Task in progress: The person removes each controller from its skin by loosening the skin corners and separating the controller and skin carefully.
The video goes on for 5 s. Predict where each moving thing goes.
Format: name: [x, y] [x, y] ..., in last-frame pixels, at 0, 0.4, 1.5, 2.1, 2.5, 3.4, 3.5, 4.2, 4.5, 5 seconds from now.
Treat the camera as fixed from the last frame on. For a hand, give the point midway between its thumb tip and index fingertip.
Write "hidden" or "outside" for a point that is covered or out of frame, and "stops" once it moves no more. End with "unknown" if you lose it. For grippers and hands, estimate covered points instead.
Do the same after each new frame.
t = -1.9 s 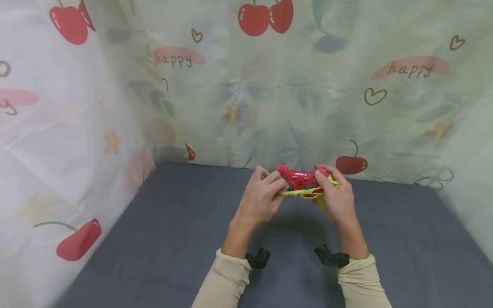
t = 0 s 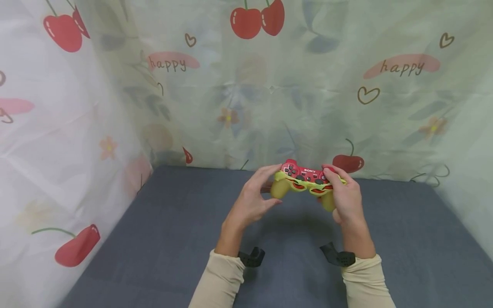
red game controller: [307, 175] [309, 178] [305, 177] [289, 168] [292, 169] [286, 169] [284, 168] [291, 172] [293, 183] [292, 185]
yellow-green silicone controller skin: [307, 186] [311, 189] [306, 188] [289, 177] [292, 178] [286, 175] [284, 175] [291, 178] [293, 187] [292, 190]
left hand: [281, 183] [281, 192] [278, 195] [260, 187] [263, 188] [262, 184] [260, 185] [269, 186] [272, 192] [272, 194]
right hand: [320, 164] [319, 166] [320, 166] [310, 179] [315, 187] [307, 183] [306, 184] [312, 186] [312, 193] [311, 196]

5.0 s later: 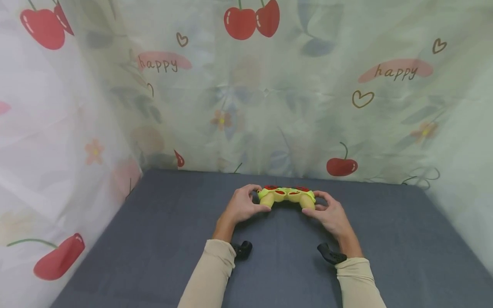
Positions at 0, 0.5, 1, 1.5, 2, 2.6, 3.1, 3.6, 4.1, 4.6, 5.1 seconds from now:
yellow-green silicone controller skin: [287, 193] [286, 198] [286, 200] [288, 205] [288, 205] [286, 208] [286, 208] [283, 204] [284, 200] [287, 197] [289, 195]
left hand: [267, 198] [266, 201] [267, 205] [266, 209] [266, 208] [263, 207] [264, 200] [261, 196] [260, 189] [267, 188] [268, 191]
right hand: [305, 199] [305, 202] [304, 205] [305, 206] [305, 205] [303, 206] [302, 205] [299, 202] [299, 199] [303, 194] [303, 189]

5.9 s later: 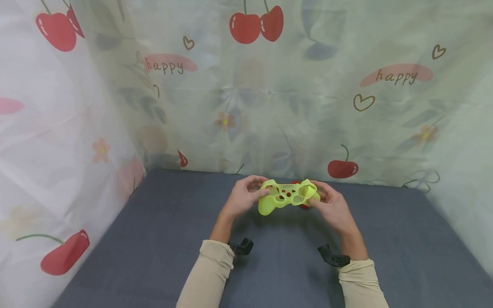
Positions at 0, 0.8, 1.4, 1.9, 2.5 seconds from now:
yellow-green silicone controller skin: [288, 194] [285, 192] [285, 194] [285, 204] [288, 220]
left hand: [269, 185] [264, 179] [266, 180] [268, 191] [270, 209]
right hand: [305, 188] [307, 195] [302, 192] [302, 195] [304, 214]

